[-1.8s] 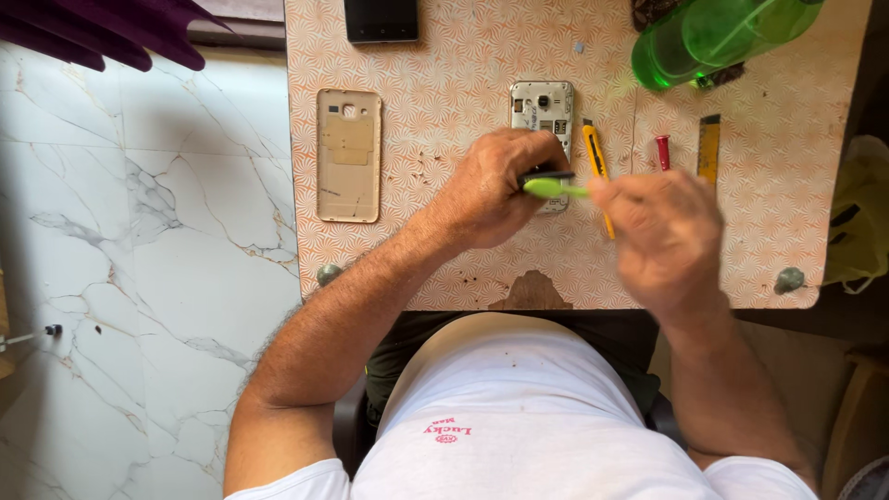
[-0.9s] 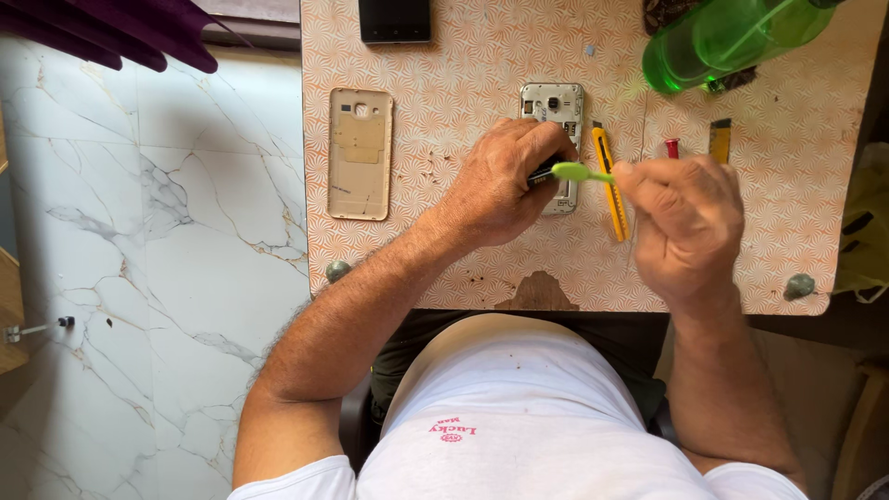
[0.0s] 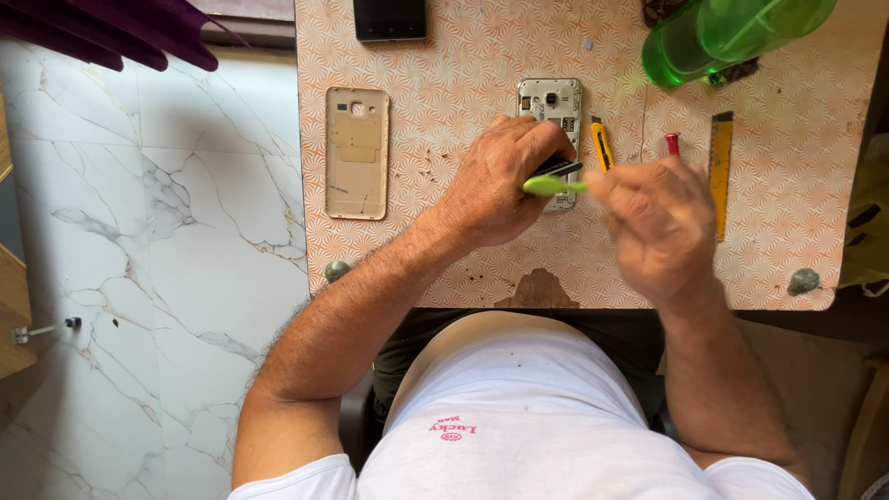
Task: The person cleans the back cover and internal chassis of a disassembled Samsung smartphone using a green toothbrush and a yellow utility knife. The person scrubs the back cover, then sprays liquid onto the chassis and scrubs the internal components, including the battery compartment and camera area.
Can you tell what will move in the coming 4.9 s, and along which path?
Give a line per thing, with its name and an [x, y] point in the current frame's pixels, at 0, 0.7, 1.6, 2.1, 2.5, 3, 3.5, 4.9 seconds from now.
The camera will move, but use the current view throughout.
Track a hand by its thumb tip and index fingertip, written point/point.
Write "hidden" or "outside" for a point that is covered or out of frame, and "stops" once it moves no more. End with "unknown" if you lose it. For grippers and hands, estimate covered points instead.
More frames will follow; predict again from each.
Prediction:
green toothbrush: [597, 187] [600, 184] [629, 176] [597, 186] [616, 180] [602, 184] [618, 181] [604, 181]
right hand: [607, 192]/[598, 179] [605, 194]/[592, 181] [633, 181]/[618, 178] [616, 187]/[596, 181] [622, 185]/[604, 176] [614, 182]/[597, 177] [616, 183]/[614, 172] [626, 177]/[614, 172]

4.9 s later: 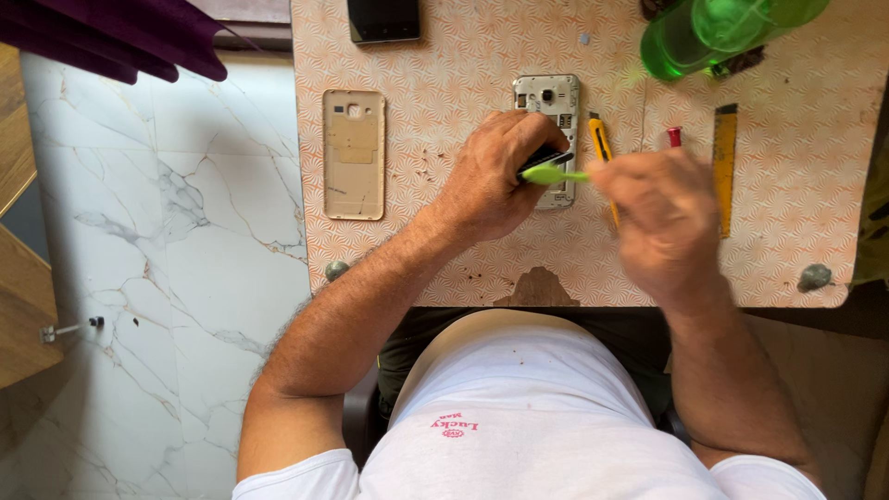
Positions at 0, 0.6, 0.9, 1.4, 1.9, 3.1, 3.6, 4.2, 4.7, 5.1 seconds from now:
green toothbrush: [596, 176] [659, 151] [682, 155] [680, 171] [782, 102] [767, 112] [769, 108] [602, 166] [614, 159] [648, 177]
black Samsung battery: [543, 158] [502, 133] [468, 98] [472, 89] [475, 80] stops
open silver smartphone chassis: [546, 139] [546, 139] [546, 139] [546, 139] [546, 139] [546, 139] [546, 139] [546, 139] [557, 153] [549, 169]
left hand: [568, 169]/[560, 145] [502, 93]/[526, 97] [501, 52]/[471, 62] [477, 24]/[447, 2] outside outside outside [518, 213]/[504, 188] [542, 252]/[508, 174] [540, 186]/[512, 110]
right hand: [618, 172]/[605, 167] [658, 159]/[660, 148] [670, 183]/[686, 151] [667, 199]/[700, 158] [760, 130]/[808, 70] [767, 108]/[793, 52] [766, 105]/[801, 48] [571, 182]/[606, 115] [567, 181]/[613, 111] [582, 203]/[616, 129]

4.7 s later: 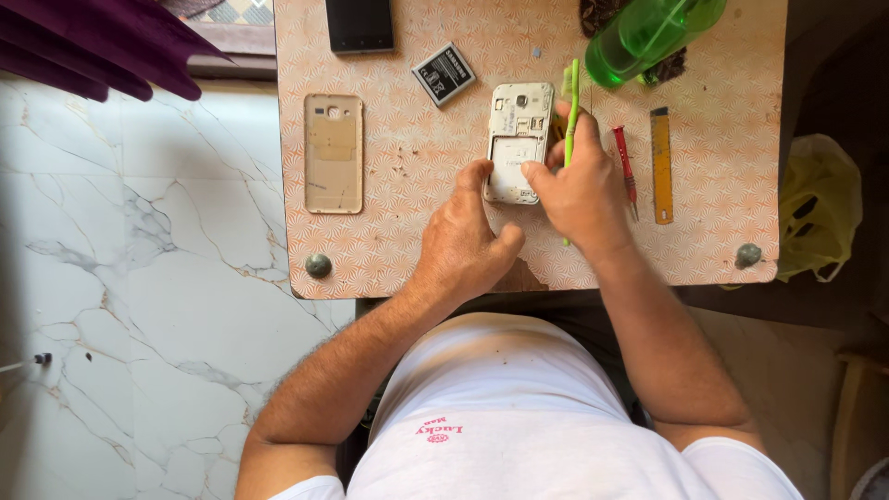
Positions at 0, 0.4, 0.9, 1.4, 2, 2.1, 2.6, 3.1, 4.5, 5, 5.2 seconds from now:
green toothbrush: [568, 149] [595, 156] [618, 190] [587, 182] [590, 179] [584, 184] [588, 186] [624, 177] [579, 240] stops
open silver smartphone chassis: [520, 143] [512, 152] [505, 173] [507, 180] [507, 188] [507, 189] [510, 191] [499, 182] [517, 184] [522, 186] [525, 187]
yellow utility knife: [556, 128] [556, 128] [556, 128] [556, 128] [556, 128] [556, 128] [556, 128] [556, 128] [658, 210] [717, 209] [735, 200]
left hand: [510, 229]/[478, 162] [504, 162]/[479, 101] [501, 158]/[525, 133] [506, 187]/[529, 148] [503, 199]/[522, 157] [505, 198]/[525, 158] [506, 201]/[525, 159] [494, 194]/[514, 147] [519, 189]/[521, 168] [529, 187]/[526, 167] [533, 189]/[530, 168]
right hand: [529, 169]/[565, 108] [542, 181]/[566, 118] [591, 199]/[600, 163] [584, 172]/[572, 157] [587, 168]/[575, 158] [589, 171]/[574, 162] [587, 176]/[574, 164] [607, 172]/[617, 155] [601, 245]/[623, 214] [642, 240]/[655, 212] [660, 223]/[665, 204]

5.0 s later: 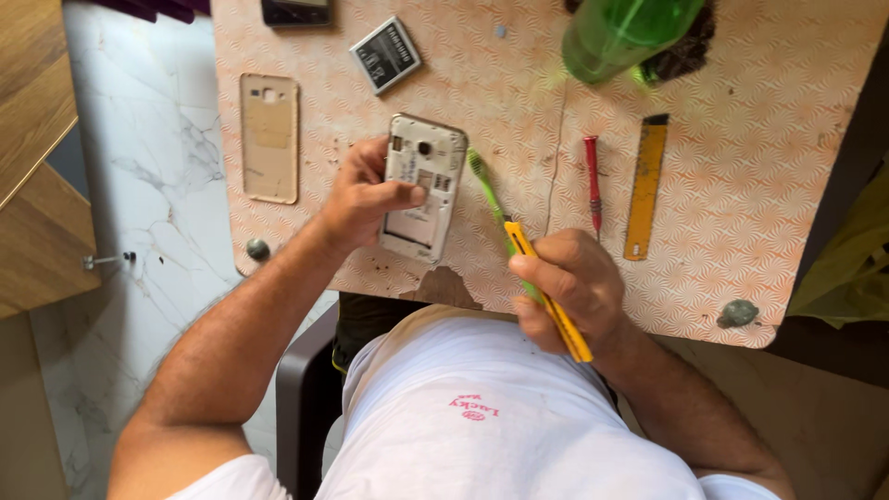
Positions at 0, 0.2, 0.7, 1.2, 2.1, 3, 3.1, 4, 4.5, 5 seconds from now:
yellow utility knife: [547, 290] [563, 285] [497, 248] [456, 206] [462, 238] [460, 219] [459, 220] [446, 220] stops
left hand: [426, 192]/[433, 165] [431, 195]/[438, 165] [423, 208]/[436, 169] [411, 184]/[426, 156] [410, 189]/[422, 143] [429, 198]/[428, 152] stops
right hand: [522, 282]/[523, 260] [545, 265]/[545, 249] [486, 212]/[485, 208] [463, 171]/[471, 156] [454, 195]/[457, 185] [444, 195]/[460, 183] [443, 197]/[459, 185] [437, 190]/[446, 184] stops

